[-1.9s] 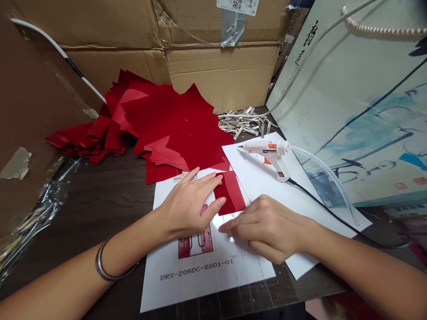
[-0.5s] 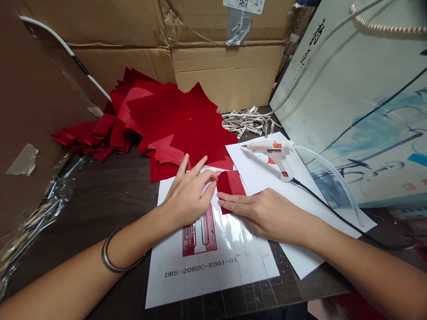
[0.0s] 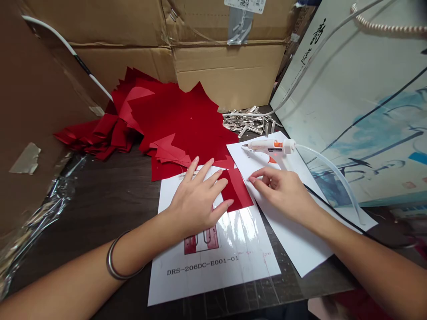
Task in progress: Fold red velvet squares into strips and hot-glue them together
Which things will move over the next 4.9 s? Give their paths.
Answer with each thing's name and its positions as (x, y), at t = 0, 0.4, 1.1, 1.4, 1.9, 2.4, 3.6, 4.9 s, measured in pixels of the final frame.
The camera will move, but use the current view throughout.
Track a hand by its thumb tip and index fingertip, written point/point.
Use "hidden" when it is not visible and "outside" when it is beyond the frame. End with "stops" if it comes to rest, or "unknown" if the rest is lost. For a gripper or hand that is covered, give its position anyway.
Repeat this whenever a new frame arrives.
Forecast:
white hot glue gun: (274, 150) (274, 150) (278, 148) (275, 161) (268, 163) (267, 164) (281, 177) hidden
right hand: (254, 180)/(250, 184) (274, 173)/(288, 180) (271, 156)/(275, 170) (272, 170)/(287, 186) (265, 167)/(270, 180) (262, 169)/(276, 184) (279, 184)/(283, 192) unknown

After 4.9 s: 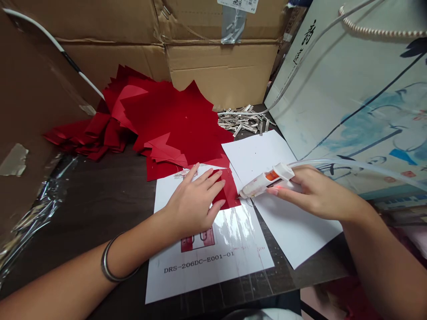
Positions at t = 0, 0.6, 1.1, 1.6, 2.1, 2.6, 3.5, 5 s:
small red velvet piece: (228, 188) (227, 189) (227, 189) (227, 189) (227, 189) (226, 189) (224, 189) (219, 189)
white hot glue gun: hidden (272, 175) (267, 178) (268, 177) (269, 157) stops
left hand: (222, 200)/(225, 183) (223, 201)/(225, 185) (223, 201)/(224, 183) (223, 201)/(224, 181) (222, 201)/(222, 179) (221, 201)/(222, 182) (221, 200)/(219, 189) (214, 199)/(209, 189)

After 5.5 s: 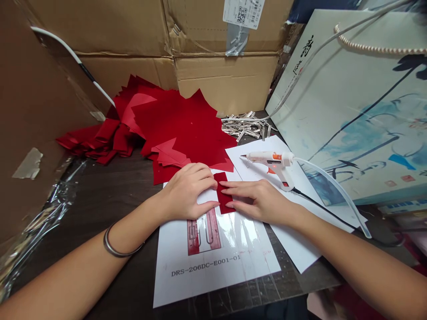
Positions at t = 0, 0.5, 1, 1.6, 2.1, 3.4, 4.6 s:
small red velvet piece: (224, 193) (223, 193) (224, 193) (225, 193) (228, 183) (221, 196) (220, 200)
left hand: (218, 202)/(216, 191) (216, 197)/(223, 183) (216, 195)/(226, 184) (220, 188)/(217, 175) (226, 184)/(220, 166) (225, 194)/(234, 189) (224, 189)/(228, 195)
right hand: (230, 205)/(220, 193) (232, 205)/(221, 196) (235, 227)/(226, 211) (237, 203)/(230, 196) (229, 182)/(233, 185) (222, 204)/(233, 214) (221, 206)/(240, 217)

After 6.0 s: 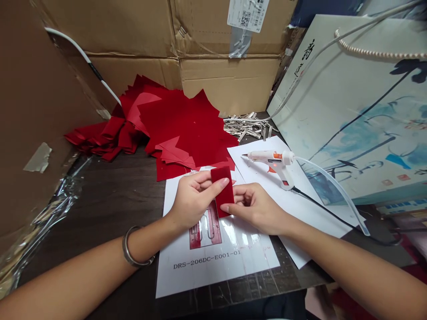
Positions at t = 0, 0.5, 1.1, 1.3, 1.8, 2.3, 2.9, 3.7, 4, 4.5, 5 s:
small red velvet piece: (223, 191) (220, 195) (225, 191) (225, 190) (222, 181) (226, 180) (227, 181) (225, 182) (225, 186) stops
white hot glue gun: (275, 163) (275, 163) (275, 163) (275, 163) (275, 163) (275, 163) (273, 158) (269, 171) (263, 175) (260, 177) (260, 173)
left hand: (229, 180)/(229, 181) (229, 182)/(230, 181) (231, 185)/(229, 177) (230, 182)/(232, 182) (218, 188)/(225, 174) (226, 193)/(227, 170) (225, 194)/(228, 176) (218, 183)/(226, 175) (219, 184)/(223, 183) stops
right hand: (220, 207)/(228, 213) (222, 199)/(227, 197) (239, 181)/(236, 184) (238, 182)/(235, 183) (232, 181)/(231, 190) (253, 191)/(258, 195) (265, 164)/(259, 161) (261, 178)/(273, 199) (259, 183)/(268, 197) (257, 185)/(264, 193) (258, 180)/(264, 190)

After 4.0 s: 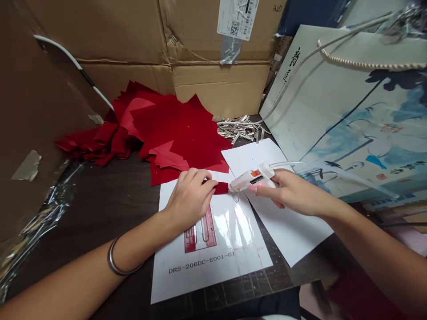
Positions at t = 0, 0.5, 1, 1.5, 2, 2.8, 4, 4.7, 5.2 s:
small red velvet piece: (219, 188) (218, 189) (219, 188) (219, 189) (218, 188) (217, 185) (226, 186) (226, 193) (224, 196)
white hot glue gun: (254, 178) (251, 180) (251, 176) (242, 171) (265, 171) (266, 161) stops
left hand: (214, 187)/(217, 186) (213, 188)/(218, 187) (213, 188)/(217, 186) (214, 189)/(217, 186) (216, 196)/(221, 183) (217, 190)/(218, 181) (221, 192)/(225, 188) (223, 196)/(225, 193) (223, 194)/(228, 195)
right hand: (251, 185)/(261, 198) (250, 188)/(257, 195) (250, 182)/(257, 192) (241, 177)/(259, 186) (257, 177)/(268, 191) (265, 196)/(278, 173) (237, 187)/(228, 185) (230, 194)/(228, 193) (232, 193)/(229, 194)

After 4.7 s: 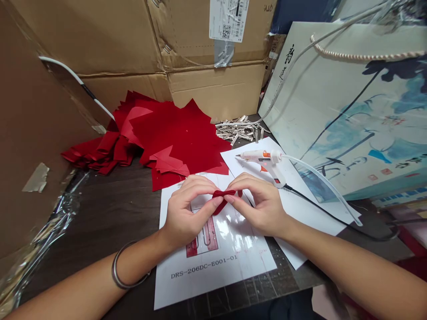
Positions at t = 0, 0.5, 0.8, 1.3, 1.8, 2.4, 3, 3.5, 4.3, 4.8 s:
small red velvet piece: (223, 196) (222, 199) (224, 198) (224, 199) (223, 203) (217, 216) (213, 216) (218, 198) (212, 219) (212, 218)
left hand: (220, 199)/(223, 197) (220, 198)/(225, 199) (223, 201)/(226, 199) (222, 201)/(225, 201) (220, 198)/(223, 198) (227, 207)/(241, 180) (215, 195)/(235, 184) (209, 186)/(226, 190) (216, 191)/(236, 185) (210, 186)/(233, 183)
right hand: (228, 198)/(225, 197) (230, 197)/(226, 198) (231, 197)/(226, 199) (232, 198)/(226, 201) (228, 197)/(227, 199) (223, 209)/(219, 209) (215, 213)/(218, 225) (222, 195)/(218, 207) (211, 224)/(216, 239) (212, 215)/(224, 234)

